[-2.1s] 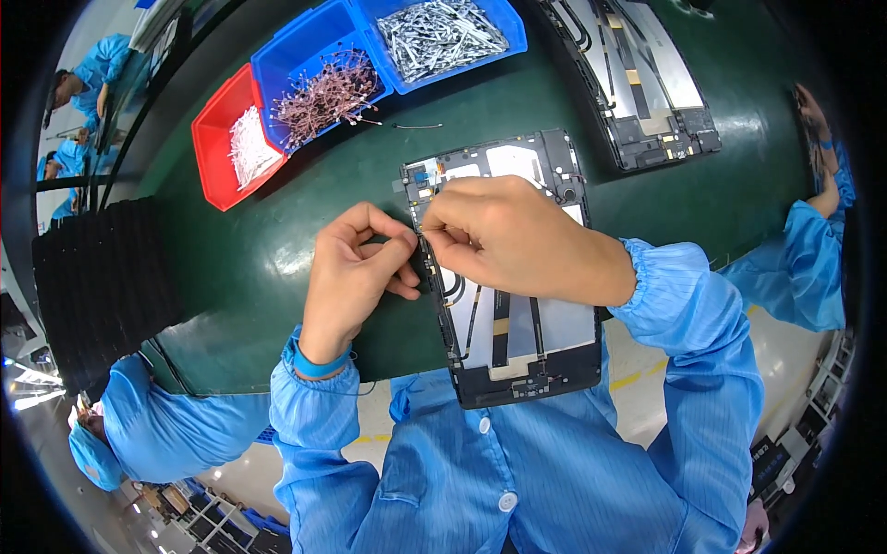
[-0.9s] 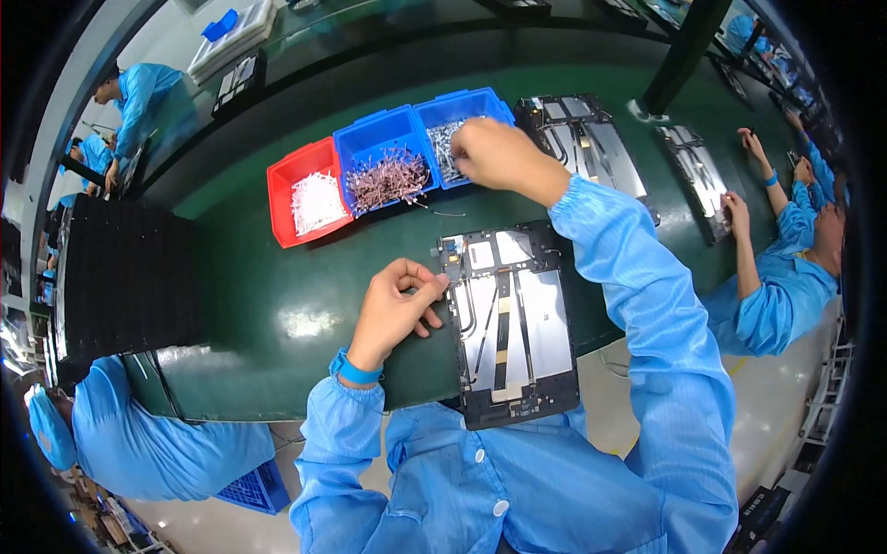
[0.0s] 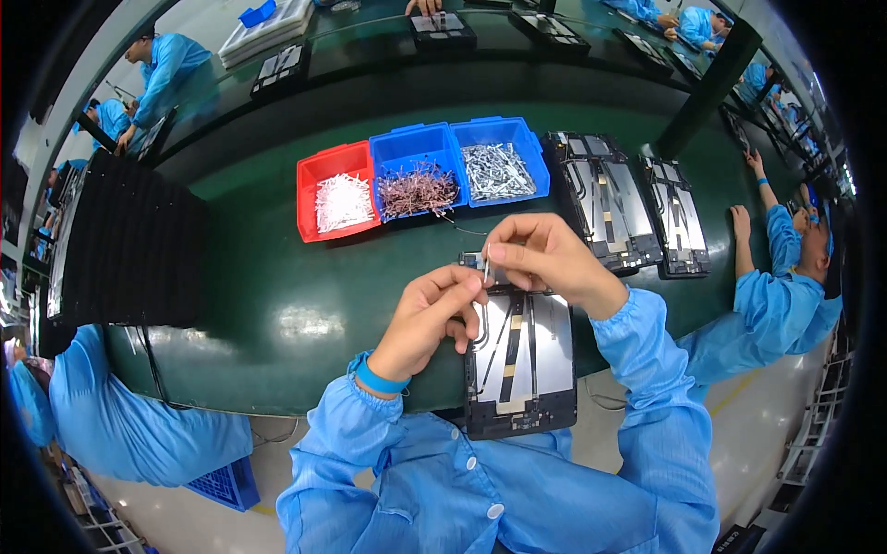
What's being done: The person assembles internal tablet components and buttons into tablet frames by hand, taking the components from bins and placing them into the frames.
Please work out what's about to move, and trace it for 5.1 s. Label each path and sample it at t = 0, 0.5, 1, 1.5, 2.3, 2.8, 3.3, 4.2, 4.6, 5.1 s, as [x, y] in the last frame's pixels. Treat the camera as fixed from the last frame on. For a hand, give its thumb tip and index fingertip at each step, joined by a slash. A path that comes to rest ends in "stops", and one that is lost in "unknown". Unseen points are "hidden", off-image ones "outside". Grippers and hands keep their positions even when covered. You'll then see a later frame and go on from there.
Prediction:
black tablet frame with silver panel: [517, 346] [517, 346] [517, 346] [517, 346] [377, 266] [388, 267] [388, 271] [401, 274] [415, 281] [408, 283]
small silver button strip: [486, 269] [477, 273] [492, 288] [556, 319] [508, 326] [443, 336] [449, 343] [460, 348] [472, 356] [468, 355]
left hand: [474, 280]/[484, 284] [475, 285]/[472, 282] [413, 236]/[418, 246] [460, 347]/[439, 317] [418, 317]/[412, 316] [427, 316]/[414, 309] [424, 316]/[414, 312] [426, 325]/[415, 305] [431, 323]/[422, 309] [435, 330]/[427, 304]
right hand: [494, 247]/[489, 252] [483, 270]/[481, 271] [501, 292]/[507, 286] [559, 303]/[561, 301] [513, 322]/[512, 314] [454, 332]/[457, 332] [459, 343]/[466, 342] [465, 329]/[463, 326] [476, 339]/[481, 314] [490, 394]/[479, 323]

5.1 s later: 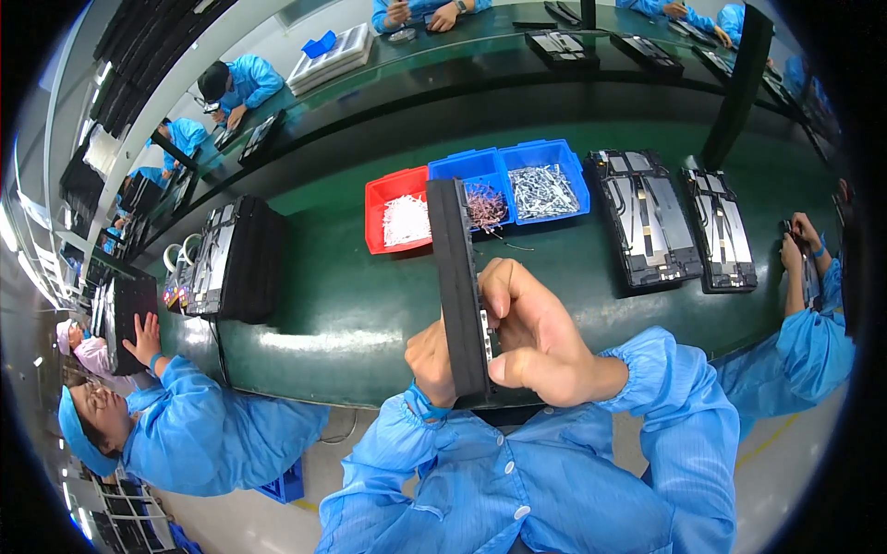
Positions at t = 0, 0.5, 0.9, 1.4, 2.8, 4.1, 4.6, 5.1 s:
black tablet frame with silver panel: [459, 288] [470, 265] [640, 231] [650, 212] stops
black tablet frame with silver panel: [719, 229] [719, 229] [719, 229] [719, 229] [577, 343] [534, 345] stops
short thin wire: [520, 247] [520, 247] [520, 247] [520, 247] [456, 300] [488, 314] [490, 302] [497, 297]
left hand: [481, 331]/[474, 307] [464, 324]/[449, 288] [636, 310]/[599, 226] [669, 294]/[615, 222] [440, 301]/[444, 294] [474, 336]/[475, 328] [475, 316]/[472, 309] [479, 313]/[476, 316]
right hand: [501, 371]/[499, 312] [575, 298]/[586, 225] [682, 259]/[686, 234] [686, 219]/[692, 208] [639, 331]/[637, 304] [498, 340]/[499, 335] [506, 316]/[506, 311] [502, 320]/[506, 317]

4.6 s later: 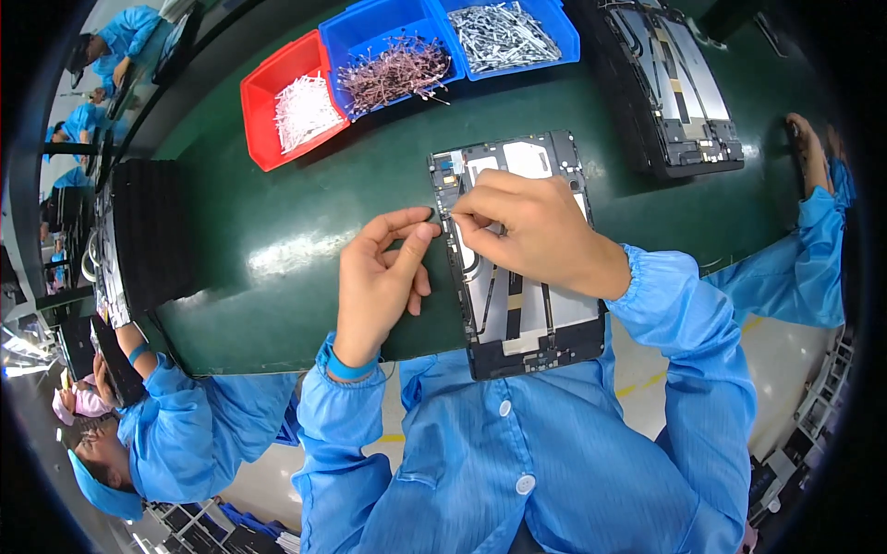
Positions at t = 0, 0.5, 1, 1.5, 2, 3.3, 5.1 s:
left hand: [426, 227]/[421, 212] [431, 220]/[427, 222] [429, 220]/[423, 227] [426, 222]/[423, 225] [440, 220]/[427, 217] [434, 204]/[420, 211] [435, 192]/[443, 207]
right hand: [472, 221]/[470, 214] [466, 226]/[472, 222] [460, 231]/[471, 224] [460, 234]/[472, 226] [489, 216]/[493, 211] [503, 32]/[503, 27] [475, 209]/[467, 195]

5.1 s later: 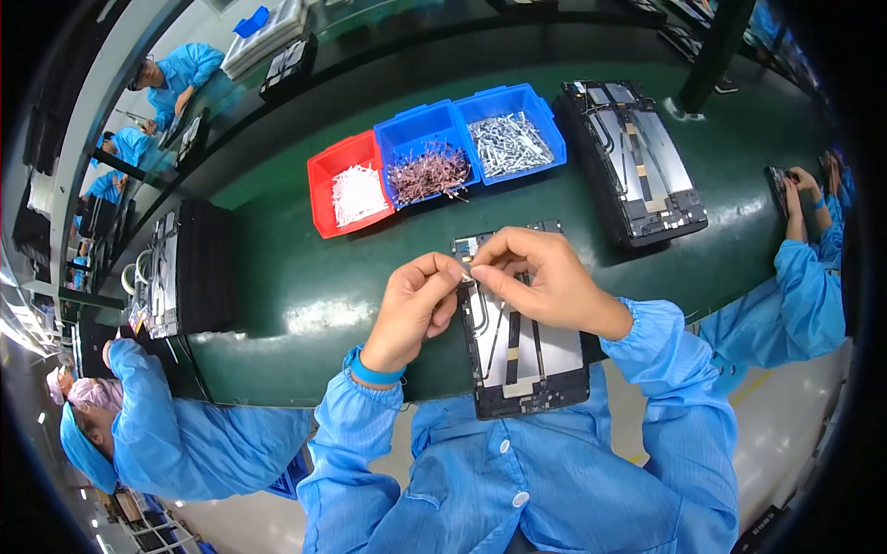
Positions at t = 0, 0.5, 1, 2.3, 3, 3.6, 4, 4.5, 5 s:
black tablet frame with silver panel: [523, 324] [523, 324] [523, 324] [406, 258] [411, 258] [420, 259] [423, 258] [439, 257] [390, 268]
small silver button strip: [467, 276] [466, 271] [514, 253] [429, 327] [434, 339] [445, 337] [451, 335] [471, 330] hidden
left hand: [455, 266]/[461, 277] [453, 262]/[456, 270] [354, 215]/[351, 207] [441, 303]/[417, 276] [446, 308]/[408, 272] [451, 303]/[408, 268] [445, 302]/[404, 267] [464, 304]/[426, 273] [409, 308]/[395, 287]
right hand: [483, 278]/[478, 268] [481, 277]/[477, 273] [522, 244]/[518, 245] [438, 323]/[441, 322] [443, 340]/[451, 334] [449, 336]/[464, 333] [452, 317]/[452, 308] [472, 339]/[470, 292] [502, 306]/[504, 228]

